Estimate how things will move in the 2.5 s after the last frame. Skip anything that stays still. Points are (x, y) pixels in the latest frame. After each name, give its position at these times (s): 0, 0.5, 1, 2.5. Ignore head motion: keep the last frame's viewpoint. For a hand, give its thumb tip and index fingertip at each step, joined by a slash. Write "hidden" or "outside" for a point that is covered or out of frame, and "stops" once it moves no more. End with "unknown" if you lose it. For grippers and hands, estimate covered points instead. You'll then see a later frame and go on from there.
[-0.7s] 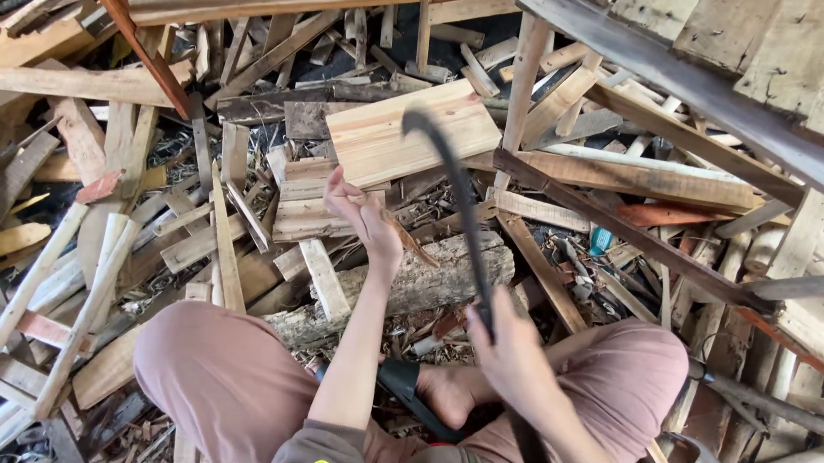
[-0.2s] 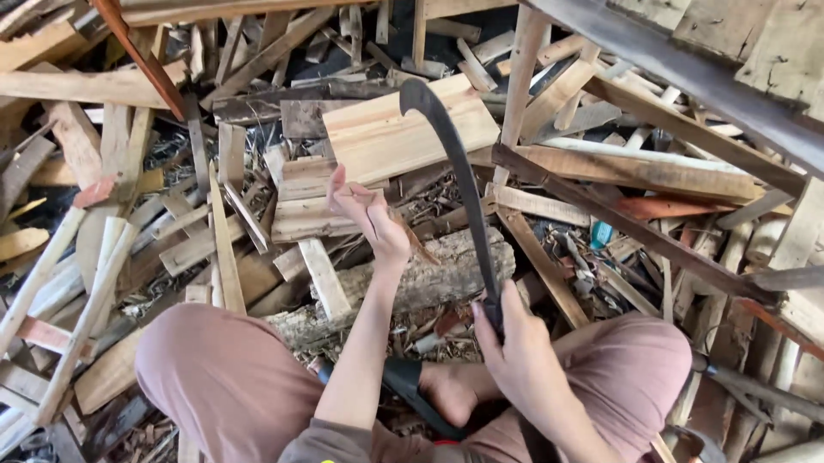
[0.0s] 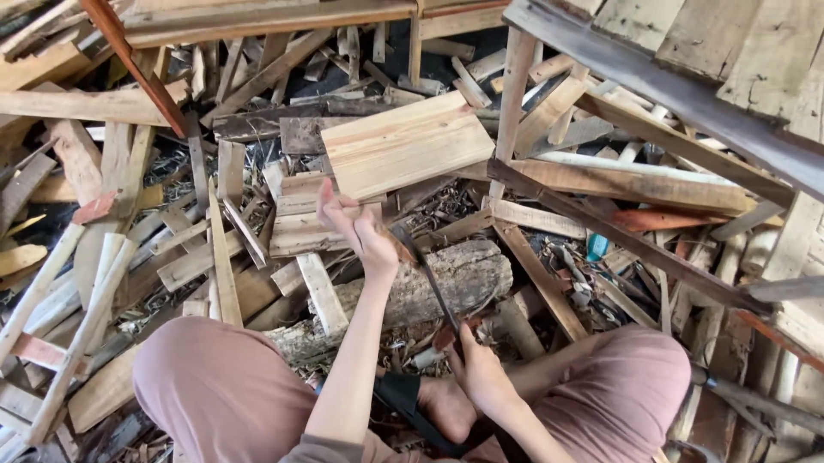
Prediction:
dark hooked machete: (440, 298) (446, 307) (451, 268) (461, 360)
narrow brown piece of wood: (397, 244) (402, 247) (400, 246) (415, 242)
left hand: (369, 210)/(337, 179) (374, 205)/(363, 194) (370, 207)/(365, 197) (393, 170)/(397, 167)
right hand: (451, 352)/(459, 336) (456, 353)/(468, 329) (458, 328)/(467, 321) (428, 342)/(353, 351)

